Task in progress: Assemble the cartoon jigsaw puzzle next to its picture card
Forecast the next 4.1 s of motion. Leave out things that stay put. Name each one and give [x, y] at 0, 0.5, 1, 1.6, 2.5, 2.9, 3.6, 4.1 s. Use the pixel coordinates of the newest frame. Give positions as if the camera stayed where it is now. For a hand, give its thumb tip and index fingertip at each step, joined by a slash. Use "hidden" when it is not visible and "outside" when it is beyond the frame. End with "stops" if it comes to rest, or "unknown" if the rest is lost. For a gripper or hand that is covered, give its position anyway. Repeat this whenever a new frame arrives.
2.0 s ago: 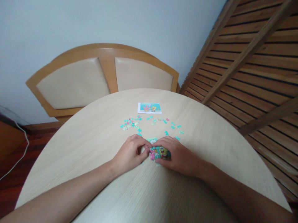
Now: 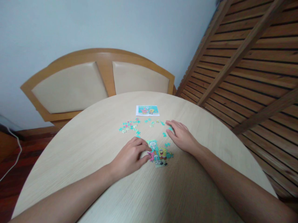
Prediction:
pink puzzle piece: [166, 126] [166, 129] [164, 132] [150, 150] [148, 154] stops
left hand: [152, 155]/[154, 152] [152, 156]/[154, 152] [151, 154]/[153, 149] [148, 150]/[152, 152] [148, 153]/[152, 156] [148, 153]/[151, 154] [148, 153]/[150, 155] [126, 130]/[126, 127]
right hand: [167, 130]/[165, 123] [166, 131]/[165, 130] [164, 133]/[163, 133] [153, 159]/[152, 148] [157, 160]/[151, 151] [157, 159]/[151, 152] [157, 159]/[150, 156] [156, 160]/[148, 157]

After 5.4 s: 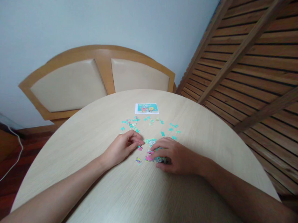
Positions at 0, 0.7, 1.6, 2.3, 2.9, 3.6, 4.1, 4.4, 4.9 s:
pink and teal puzzle piece: [140, 148] [145, 151] stops
left hand: [141, 142]/[141, 141] [146, 148]/[142, 146] [148, 150]/[150, 149] [132, 131]/[132, 123] [131, 130]/[131, 122] [127, 129]/[128, 124] [126, 131]/[128, 128] [128, 132]/[131, 129] [128, 132]/[131, 130]

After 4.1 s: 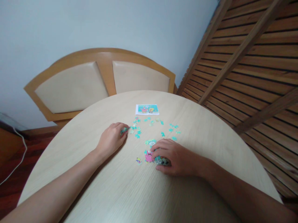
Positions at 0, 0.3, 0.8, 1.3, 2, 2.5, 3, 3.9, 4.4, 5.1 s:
teal puzzle piece with pink tip: hidden hidden [129, 133] [142, 141] [149, 150] [150, 150] [147, 146] [148, 150] stops
left hand: [126, 132]/[129, 129] [129, 133]/[132, 130] [129, 133]/[131, 131] [139, 139]/[139, 133] [151, 152]/[149, 145] [151, 152]/[152, 154] [146, 147]/[146, 150] [145, 150]/[150, 149] stops
right hand: [157, 168]/[150, 160] [157, 167]/[150, 160] [157, 167]/[150, 160] [155, 158]/[152, 154] [153, 150]/[152, 149] [152, 150]/[152, 150] [154, 157]/[150, 150] [154, 159]/[154, 157] [154, 160]/[150, 157] [154, 160]/[148, 156]

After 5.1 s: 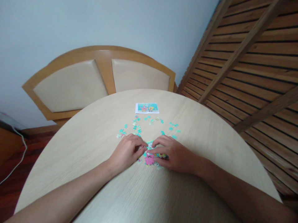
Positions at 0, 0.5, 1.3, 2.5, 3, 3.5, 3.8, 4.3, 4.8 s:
partly assembled cartoon puzzle: [156, 154] [156, 150] [156, 149] [156, 149] [156, 149] [156, 149] [156, 149] [156, 149] [155, 145]
pink and white puzzle piece: [122, 134] [125, 137] [130, 141] [139, 145] [145, 145] [146, 145] [146, 145] [147, 146] hidden
left hand: [146, 148]/[148, 150] [123, 135]/[123, 133] [128, 142]/[132, 138] [137, 146]/[139, 146] [144, 143]/[145, 145] [144, 142]/[144, 145] [144, 142]/[144, 146] [144, 144]/[145, 147] [140, 148]/[138, 148]
right hand: [154, 158]/[147, 155] [153, 156]/[148, 148] [155, 154]/[148, 150] [154, 158]/[147, 151] [155, 159]/[146, 151] [154, 159]/[147, 152] [154, 159]/[147, 151] [154, 159]/[147, 151] [155, 154]/[147, 144]

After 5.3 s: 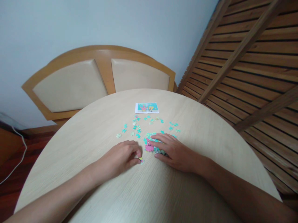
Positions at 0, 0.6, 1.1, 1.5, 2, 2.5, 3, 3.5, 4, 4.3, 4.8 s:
green and purple puzzle piece: [141, 160] [149, 156] [151, 156] [151, 155] stops
left hand: [140, 160]/[138, 160] [146, 156]/[147, 158] [149, 153]/[150, 158] [149, 152]/[151, 152] [148, 150]/[150, 153] [144, 147]/[149, 147] [147, 150]/[149, 148] [147, 153]/[149, 149] [150, 153]/[152, 146] [150, 148]/[150, 141] [138, 135]/[137, 130]
right hand: [154, 156]/[147, 143] [154, 159]/[148, 143] [152, 159]/[153, 157] [152, 160]/[154, 157] [153, 157]/[152, 156] [153, 160]/[149, 156] [154, 162]/[149, 159] [155, 165]/[147, 159] [165, 133]/[157, 129] [167, 128]/[163, 127] [167, 129]/[163, 129]

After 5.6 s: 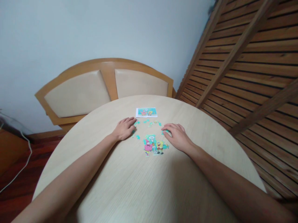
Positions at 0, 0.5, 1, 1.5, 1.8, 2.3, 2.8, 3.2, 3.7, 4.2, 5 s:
teal and pink puzzle piece: [136, 120] [125, 123] [127, 125] [144, 141] [144, 142] [144, 141] [145, 141] [145, 142] [145, 142] hidden hidden
left hand: [134, 125]/[137, 119] [126, 123]/[124, 126] [125, 127]/[126, 127] [145, 142]/[145, 145] [145, 144]/[146, 147] [144, 145]/[146, 147] [145, 145]/[145, 143] [145, 145]/[145, 144] [146, 145]/[147, 147] stops
right hand: [164, 132]/[162, 131] [165, 132]/[162, 131] [165, 133]/[162, 131] [154, 146]/[150, 140] [153, 153]/[148, 145] [153, 153]/[147, 144] [153, 154]/[146, 146] [153, 154]/[146, 146] [153, 154]/[147, 146] [163, 132]/[159, 131] [162, 134]/[160, 134]

